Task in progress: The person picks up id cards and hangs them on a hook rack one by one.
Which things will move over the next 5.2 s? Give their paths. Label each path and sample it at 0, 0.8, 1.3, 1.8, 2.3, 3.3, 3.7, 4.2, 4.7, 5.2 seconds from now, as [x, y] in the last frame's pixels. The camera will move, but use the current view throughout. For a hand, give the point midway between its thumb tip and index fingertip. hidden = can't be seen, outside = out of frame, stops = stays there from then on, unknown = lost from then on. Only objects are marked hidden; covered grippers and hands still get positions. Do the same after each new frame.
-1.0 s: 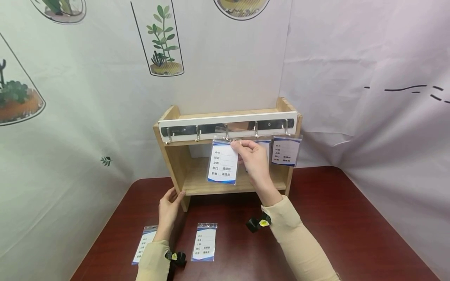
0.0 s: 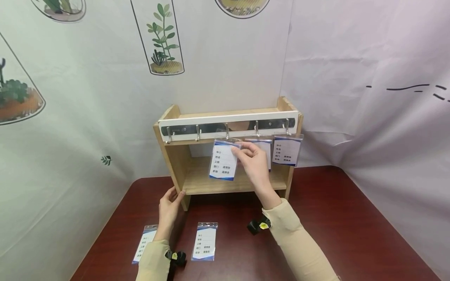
right hand: [230, 146] [232, 151] [232, 155] [233, 158] [233, 163] [234, 187] [229, 197] [225, 202] [218, 209] [215, 218]

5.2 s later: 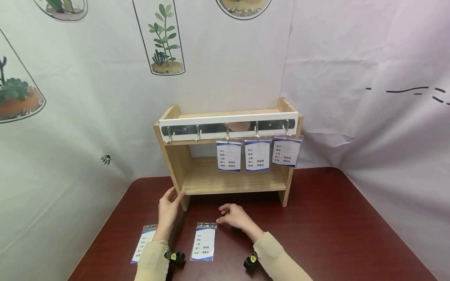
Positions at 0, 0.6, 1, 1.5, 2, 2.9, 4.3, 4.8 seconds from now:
blue and white ID card: [203, 242] [203, 242] [203, 243] [203, 243] [204, 243] [206, 241] [204, 223] [201, 209]
right hand: [214, 219] [210, 227] [209, 231] [209, 233] [210, 234] [210, 230] [204, 209] [204, 194]

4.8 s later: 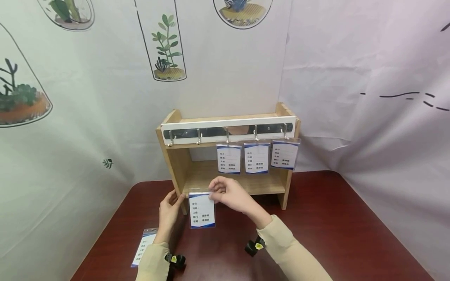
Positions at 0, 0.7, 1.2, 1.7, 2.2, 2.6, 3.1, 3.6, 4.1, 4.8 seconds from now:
blue and white ID card: [202, 210] [201, 178] [199, 165] [197, 165] [195, 164] [194, 164] [196, 164] [196, 165] [196, 166] [199, 163]
right hand: [205, 196] [205, 163] [204, 146] stops

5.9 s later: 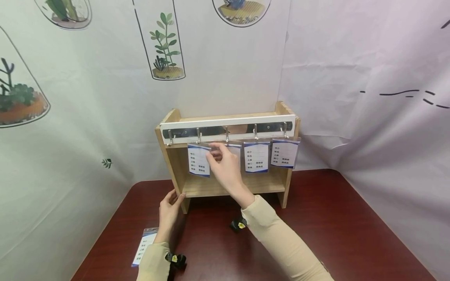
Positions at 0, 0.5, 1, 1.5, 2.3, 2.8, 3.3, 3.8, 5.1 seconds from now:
right hand: [203, 150] [205, 160] [205, 169] [213, 176] [258, 183] [294, 182] [293, 181] [286, 181] [285, 182]

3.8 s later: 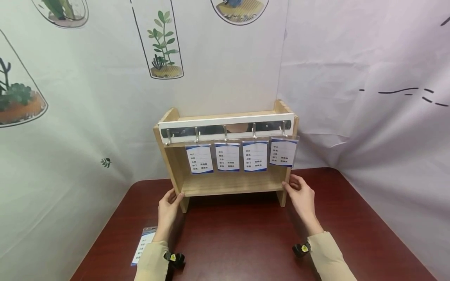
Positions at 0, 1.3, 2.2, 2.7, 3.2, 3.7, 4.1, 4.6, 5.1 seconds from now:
blue and white ID card: [143, 245] [143, 245] [143, 245] [148, 245] [148, 244] [148, 245] [151, 245] [153, 238] [155, 232]
left hand: [175, 191] [148, 203] [143, 226] [144, 232] [143, 234] [143, 235] [142, 234] [143, 226] [148, 215]

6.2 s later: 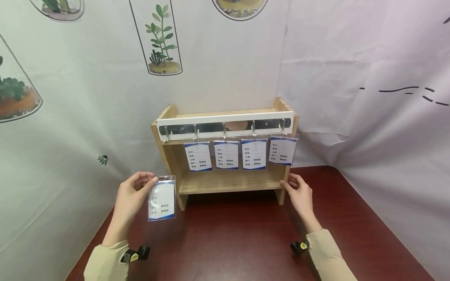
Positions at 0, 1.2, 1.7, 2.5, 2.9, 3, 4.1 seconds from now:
blue and white ID card: [162, 198] [163, 166] [163, 163] [163, 163] [163, 164] [163, 165] [170, 162]
left hand: [150, 179] [149, 140] [153, 139] stops

